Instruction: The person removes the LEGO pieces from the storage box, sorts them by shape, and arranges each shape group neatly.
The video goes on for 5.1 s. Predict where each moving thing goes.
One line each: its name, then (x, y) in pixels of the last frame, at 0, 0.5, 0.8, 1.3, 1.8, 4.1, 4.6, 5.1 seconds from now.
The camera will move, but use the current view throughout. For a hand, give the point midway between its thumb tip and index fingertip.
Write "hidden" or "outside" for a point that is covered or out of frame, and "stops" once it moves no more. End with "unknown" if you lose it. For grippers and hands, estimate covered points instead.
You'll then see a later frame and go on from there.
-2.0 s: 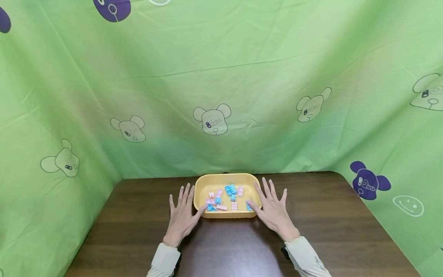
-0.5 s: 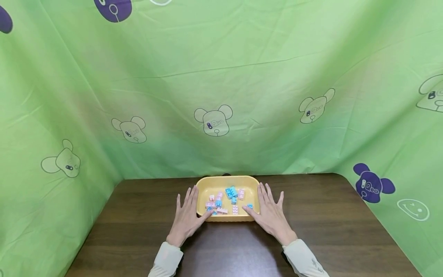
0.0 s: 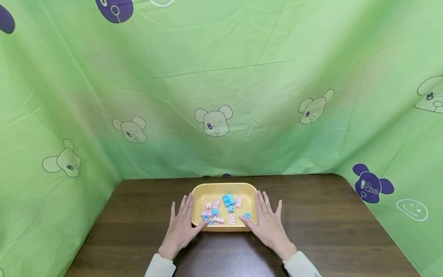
yellow plastic storage box: (224, 207) (215, 217) (210, 222) (205, 224) stops
pink rectangular LEGO brick: (217, 204) (217, 204) (217, 204) (217, 204) (217, 204) hidden hidden (202, 213)
left hand: (212, 207) (202, 219) (197, 223) (193, 226) stops
right hand: (260, 204) (251, 215) (246, 220) (243, 222) (242, 220) unknown

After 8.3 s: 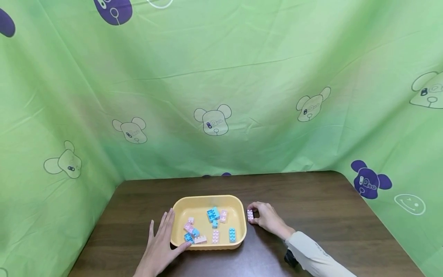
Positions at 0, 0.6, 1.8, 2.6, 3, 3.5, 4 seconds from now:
pink rectangular LEGO brick: (224, 216) (224, 216) (224, 216) (221, 214) (220, 213) (221, 211) (227, 207)
right hand: (260, 216) (260, 207) (233, 216) (233, 218) (234, 215) (229, 213) (235, 209)

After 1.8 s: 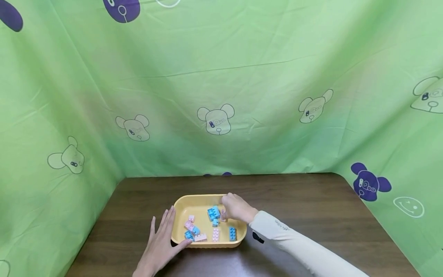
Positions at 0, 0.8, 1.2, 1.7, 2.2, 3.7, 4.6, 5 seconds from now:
pink rectangular LEGO brick: (224, 215) (221, 213) (220, 212) (222, 210) (228, 205) (256, 210) (258, 215) (258, 215)
right hand: (234, 215) (233, 217) (234, 214) (230, 212) (236, 208) (267, 213) (269, 219) (270, 218)

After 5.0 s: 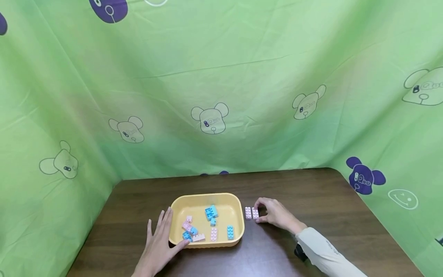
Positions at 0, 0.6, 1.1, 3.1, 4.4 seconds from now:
blue rectangular LEGO brick: (214, 210) (214, 210) (214, 210) hidden (234, 200)
right hand: (267, 216) (255, 200) (233, 200) (227, 211) (244, 200)

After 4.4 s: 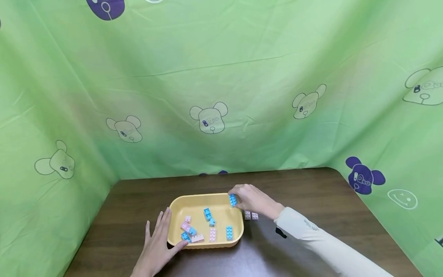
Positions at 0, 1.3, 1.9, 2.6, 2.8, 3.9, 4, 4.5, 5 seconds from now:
blue rectangular LEGO brick: (233, 200) (262, 211) stops
right hand: (243, 200) (272, 213) (273, 215) (263, 198) (254, 195) (220, 205) (219, 207) (219, 213) (220, 215)

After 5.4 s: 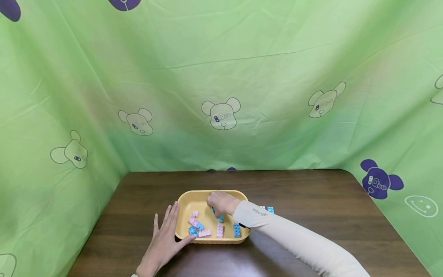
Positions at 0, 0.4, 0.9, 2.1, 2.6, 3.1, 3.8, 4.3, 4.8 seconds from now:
blue rectangular LEGO brick: (214, 210) (214, 206) (226, 203) (267, 204) (281, 209) (279, 212) stops
right hand: (227, 212) (224, 209) (236, 207) (277, 206) (291, 211) (290, 215) (289, 214) (290, 209) (279, 199)

